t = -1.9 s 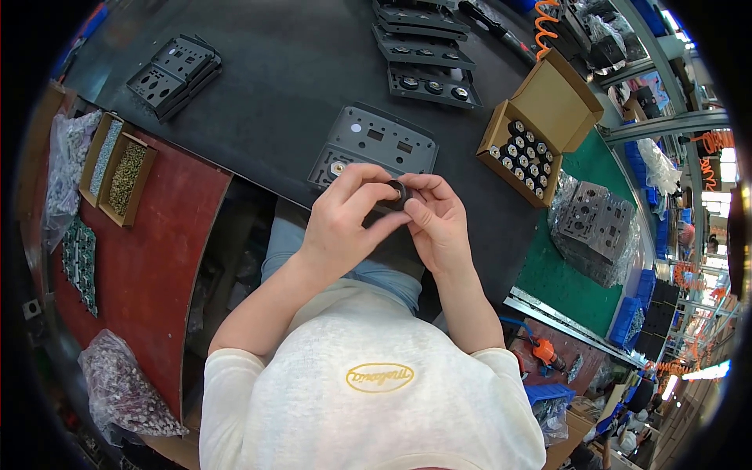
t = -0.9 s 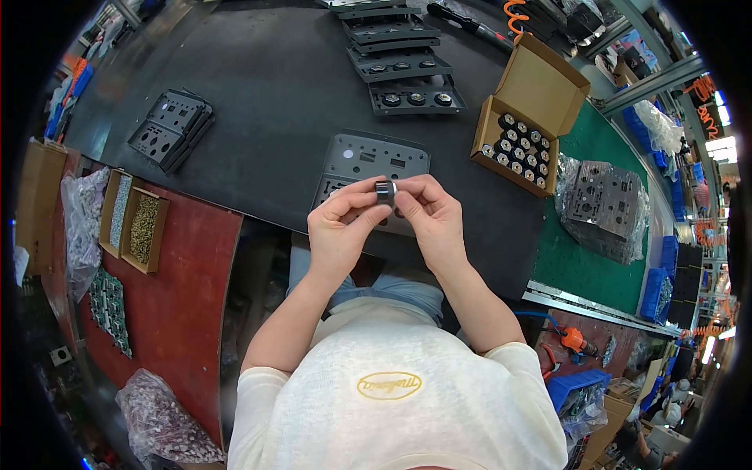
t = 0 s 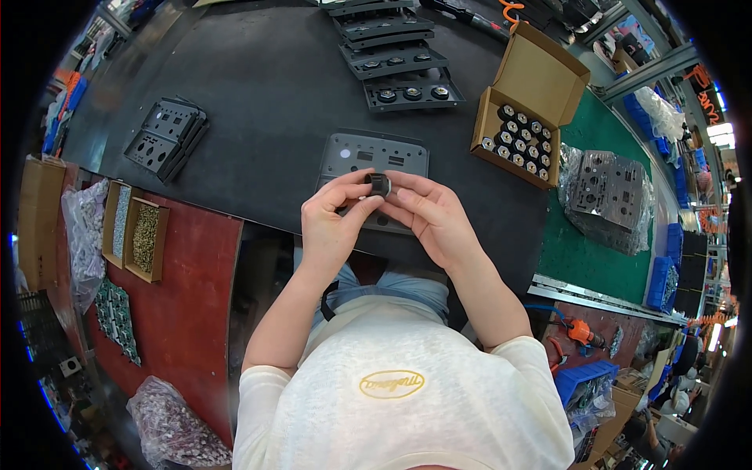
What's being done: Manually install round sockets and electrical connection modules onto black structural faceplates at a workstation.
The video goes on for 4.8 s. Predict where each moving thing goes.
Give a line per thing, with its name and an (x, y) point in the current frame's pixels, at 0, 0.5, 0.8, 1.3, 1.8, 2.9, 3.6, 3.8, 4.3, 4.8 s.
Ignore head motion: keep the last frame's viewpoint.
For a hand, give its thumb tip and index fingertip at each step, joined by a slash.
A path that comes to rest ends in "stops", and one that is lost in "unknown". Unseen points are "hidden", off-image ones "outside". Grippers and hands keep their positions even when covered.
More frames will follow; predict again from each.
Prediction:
black faceplate with sockets: (374, 179) (374, 179) (374, 179) (375, 184) (348, 211) (355, 176) (343, 154) (354, 155) (330, 179) (311, 185)
round black socket with brass core: (376, 184) (387, 188) (383, 193) (326, 253) (384, 245) (392, 203) (378, 181) (385, 185) (367, 197) hidden
black socket cap with metal nut: (385, 186) (401, 192) (404, 191) (434, 227) (423, 263) (459, 192) (416, 175) (405, 188) (374, 201) hidden
left hand: (374, 200)/(373, 187) (382, 202)/(380, 191) (378, 208)/(377, 197) (314, 256)/(323, 253) (364, 252)/(370, 241) (395, 228)/(397, 208) (388, 200)/(381, 181) (395, 204)/(389, 184) (369, 217)/(366, 197) (355, 222)/(362, 212)
right hand: (406, 187)/(388, 173) (414, 182)/(394, 173) (419, 181)/(404, 172) (415, 227)/(423, 222) (404, 260)/(406, 247) (454, 186)/(448, 174) (413, 173)/(409, 162) (401, 186)/(401, 174) (386, 203)/(379, 184) (374, 217)/(372, 204)

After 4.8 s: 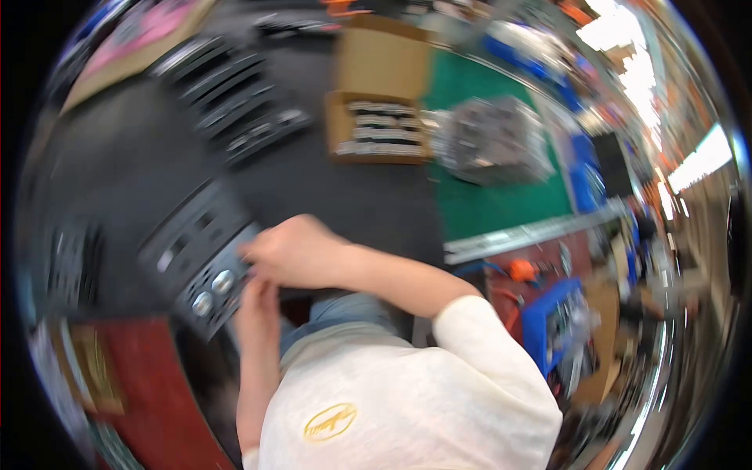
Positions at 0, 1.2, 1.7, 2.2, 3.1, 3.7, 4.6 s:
black faceplate with sockets: (206, 258) (200, 244) (199, 251) stops
left hand: (255, 277)/(258, 265) (234, 267)/(242, 259) (235, 263)/(239, 261) (236, 267)/(239, 265) (239, 270)/(243, 260) stops
right hand: (266, 267)/(259, 256) (227, 262)/(226, 246) (228, 266)/(229, 257) (233, 272)/(235, 262) (240, 273)/(234, 263) (239, 269)/(238, 261) (243, 267)/(241, 261)

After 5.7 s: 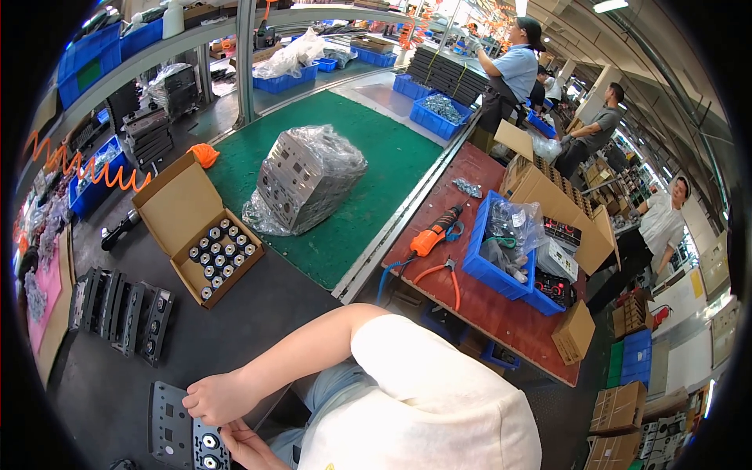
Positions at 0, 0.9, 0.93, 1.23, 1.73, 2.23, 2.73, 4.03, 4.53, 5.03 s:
black faceplate with sockets: (189, 431) (189, 433) (189, 435) (189, 431) (189, 431) (191, 436) (201, 429) (217, 378) stops
black socket cap with metal nut: hidden (207, 419) (206, 420) (208, 418) (211, 420) (212, 421) (223, 415) hidden hidden hidden
left hand: (219, 423)/(217, 409) (218, 426)/(219, 417) (219, 425)/(220, 417) (216, 424)/(216, 414) (218, 425)/(216, 414) (227, 428)/(227, 416) (237, 425)/(221, 412) (231, 415)/(201, 416) stops
right hand: (218, 419)/(215, 413) (222, 425)/(213, 412) (222, 426)/(213, 412) (219, 431)/(211, 414) (218, 422)/(210, 412) (220, 419)/(214, 414) (256, 417)/(219, 409) (255, 399)/(243, 389) stops

